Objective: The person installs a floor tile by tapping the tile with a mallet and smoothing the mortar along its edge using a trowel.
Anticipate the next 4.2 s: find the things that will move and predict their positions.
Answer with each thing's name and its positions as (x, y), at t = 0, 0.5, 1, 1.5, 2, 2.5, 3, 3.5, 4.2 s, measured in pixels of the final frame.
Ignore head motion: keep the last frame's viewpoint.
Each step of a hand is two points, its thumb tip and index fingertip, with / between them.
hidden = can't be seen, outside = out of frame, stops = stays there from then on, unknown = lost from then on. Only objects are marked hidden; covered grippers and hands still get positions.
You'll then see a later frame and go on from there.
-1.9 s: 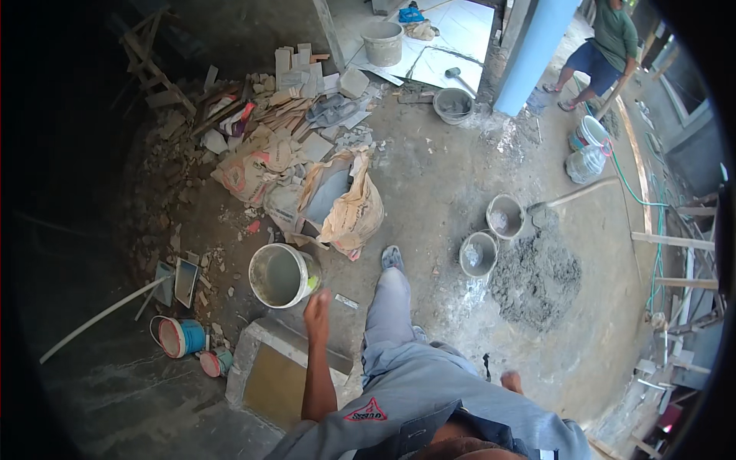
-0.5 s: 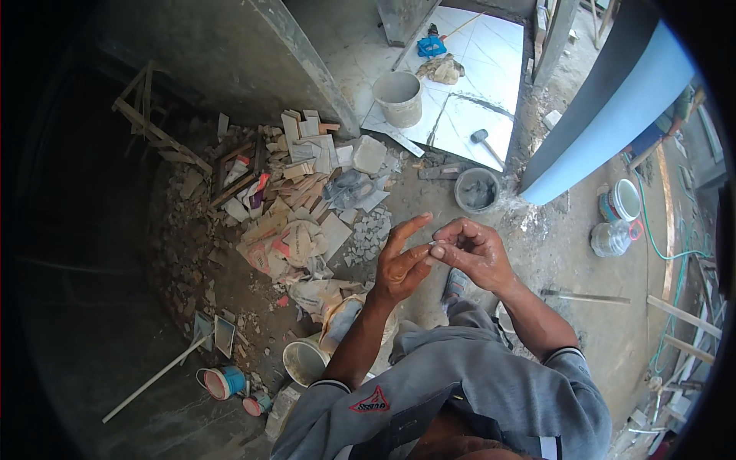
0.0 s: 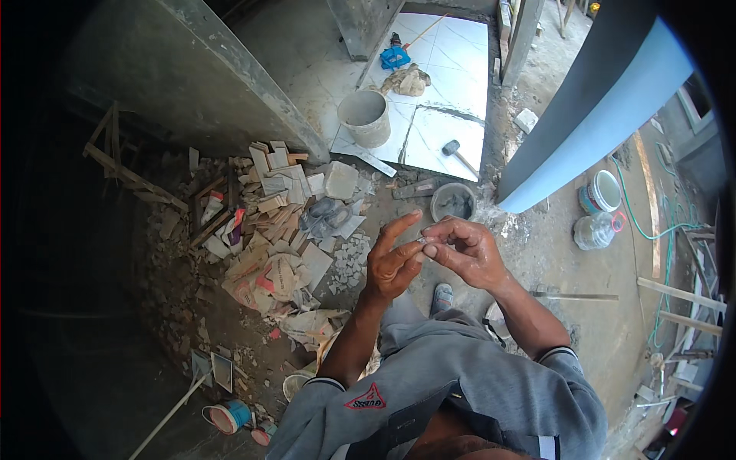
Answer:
left hand: (421, 253)/(426, 241) (349, 173)/(352, 163) (330, 158)/(333, 146) (323, 151)/(328, 140) (324, 153)/(327, 140) (311, 150)/(317, 141) (294, 152)/(302, 144) (293, 157)/(300, 149) (295, 164)/(305, 157)
right hand: (433, 249)/(426, 235) (354, 164)/(355, 156) (330, 142)/(334, 143) (327, 136)/(330, 137) (327, 140)/(327, 139) (315, 136)/(319, 138) (307, 142)/(305, 140) (300, 143)/(299, 142) (298, 145)/(300, 151)

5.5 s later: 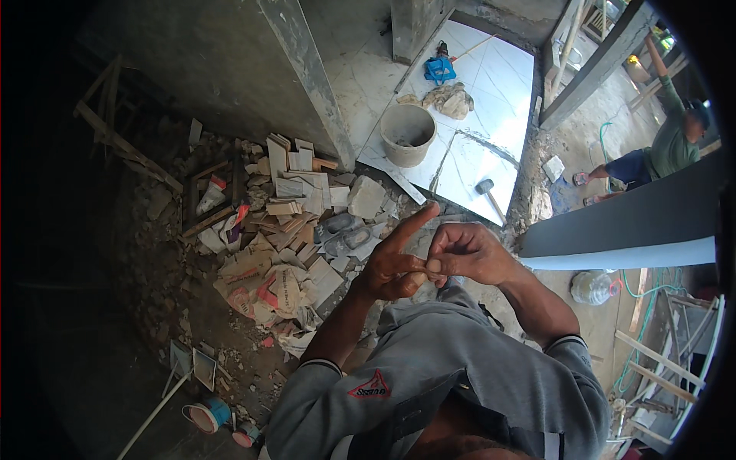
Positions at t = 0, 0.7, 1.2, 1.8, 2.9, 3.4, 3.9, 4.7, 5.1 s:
left hand: (418, 275)/(434, 271) (419, 262)/(433, 247) (428, 258)/(441, 237) (423, 253)/(436, 247) (419, 252)/(431, 250) (273, 290)/(259, 281) (348, 271)/(344, 271) (422, 247)/(424, 238) (407, 224)/(408, 222)
right hand: (436, 264)/(435, 262) (429, 269)/(424, 249) (431, 258)/(427, 235) (430, 258)/(429, 239) (423, 262)/(430, 248) (576, 261)/(561, 249) (508, 304)/(505, 303) (477, 257)/(478, 259) (474, 269)/(471, 273)

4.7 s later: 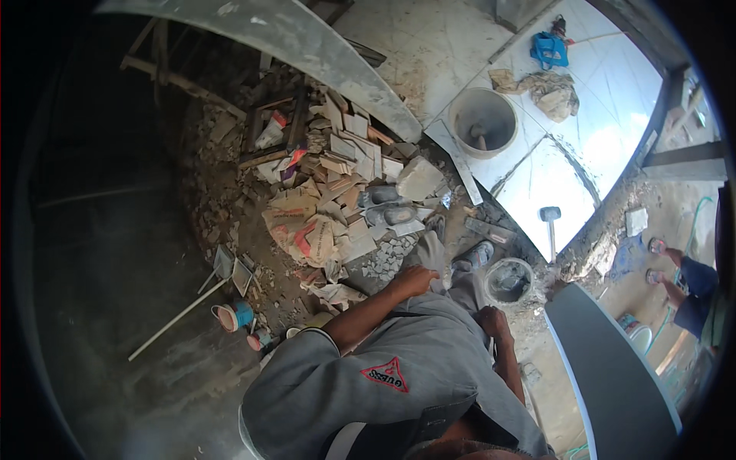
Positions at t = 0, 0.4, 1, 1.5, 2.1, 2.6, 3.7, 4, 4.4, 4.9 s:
rubber mallet with wooden handle: (551, 222) (551, 222) (551, 222) (546, 215) (550, 200) (527, 181) (517, 182) (526, 193) (515, 182) (525, 189)
left hand: (425, 284)/(434, 275) (419, 257)/(426, 251) (443, 125)/(431, 112) (441, 105)/(434, 92) (508, 176)/(508, 152) stops
right hand: (477, 315)/(480, 313) (460, 331)/(458, 330) (547, 237)/(555, 229) (549, 232)/(553, 231) (561, 200)/(562, 200) (525, 191)/(528, 194) (518, 203)/(521, 206) stops

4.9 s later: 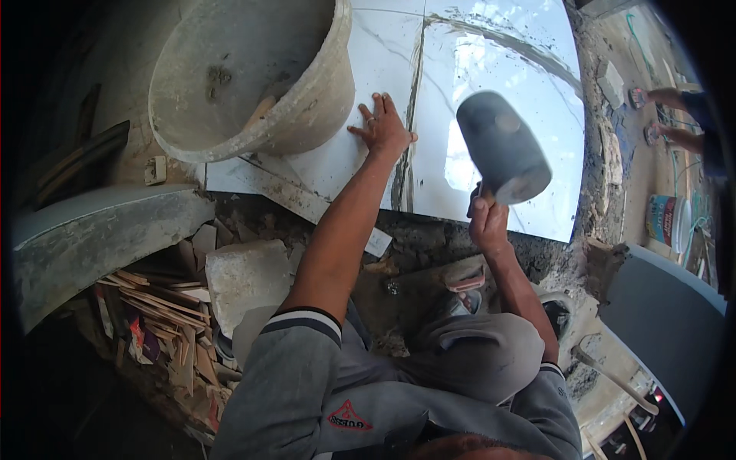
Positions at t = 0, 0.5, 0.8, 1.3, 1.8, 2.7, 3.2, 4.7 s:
rubber mallet with wooden handle: (500, 159) (477, 153) (482, 159) (460, 169) (476, 170) (463, 113) (476, 100) (479, 98)
right hand: (470, 200)/(476, 190) (472, 204)/(478, 200) (470, 208)/(475, 200) (482, 202)/(491, 193) (471, 202)/(479, 202) (473, 149)/(481, 160) (475, 143)/(479, 154) (479, 158)/(483, 167)

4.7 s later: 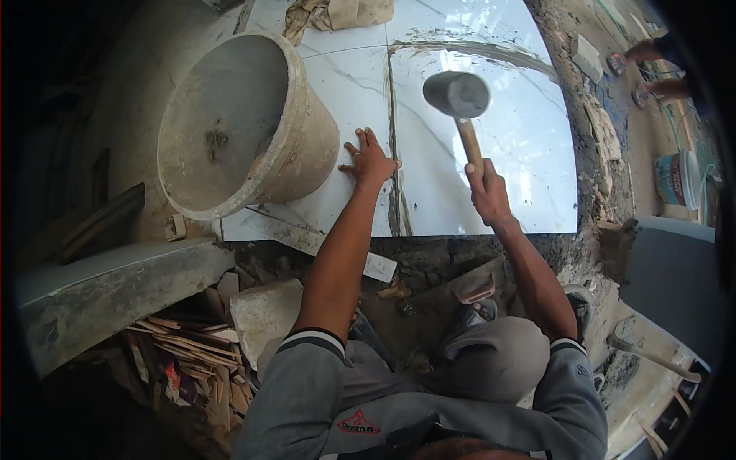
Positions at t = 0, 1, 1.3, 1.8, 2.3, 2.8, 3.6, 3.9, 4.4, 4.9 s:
rubber mallet with wooden handle: (460, 109) (499, 202) (481, 208) (505, 175) (544, 188) (588, 195) (594, 161) (595, 133) (581, 129) (583, 185)
right hand: (471, 169)/(478, 177) (484, 244)/(492, 242) (477, 254)/(485, 250) (486, 227)/(484, 237) (523, 230)/(518, 234) (545, 231)/(533, 236) (563, 194)/(551, 205) (568, 164)/(555, 174) (563, 164)/(552, 178) (556, 221)/(539, 230)

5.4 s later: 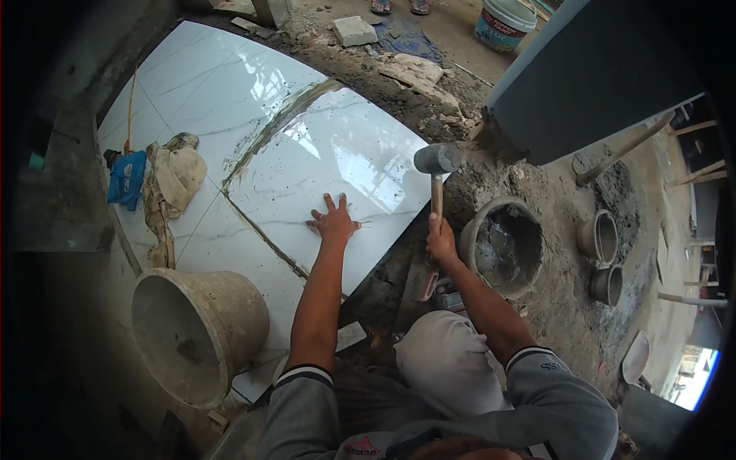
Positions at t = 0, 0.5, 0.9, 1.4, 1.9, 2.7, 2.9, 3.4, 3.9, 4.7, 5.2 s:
rubber mallet with wooden handle: (437, 171) (433, 180) (452, 170) (426, 170) (420, 176) (429, 199) (428, 192) (432, 189) (443, 181) (458, 165) (462, 157)
right hand: (435, 211)/(431, 223) (434, 221)/(430, 238) (440, 215)/(432, 232) (428, 220)/(425, 240) (428, 212)/(426, 230) (439, 239)/(439, 256) (432, 242)/(433, 260) (429, 241)/(430, 259) (441, 227)/(436, 247) (443, 209)/(437, 227) (441, 202)/(437, 222)

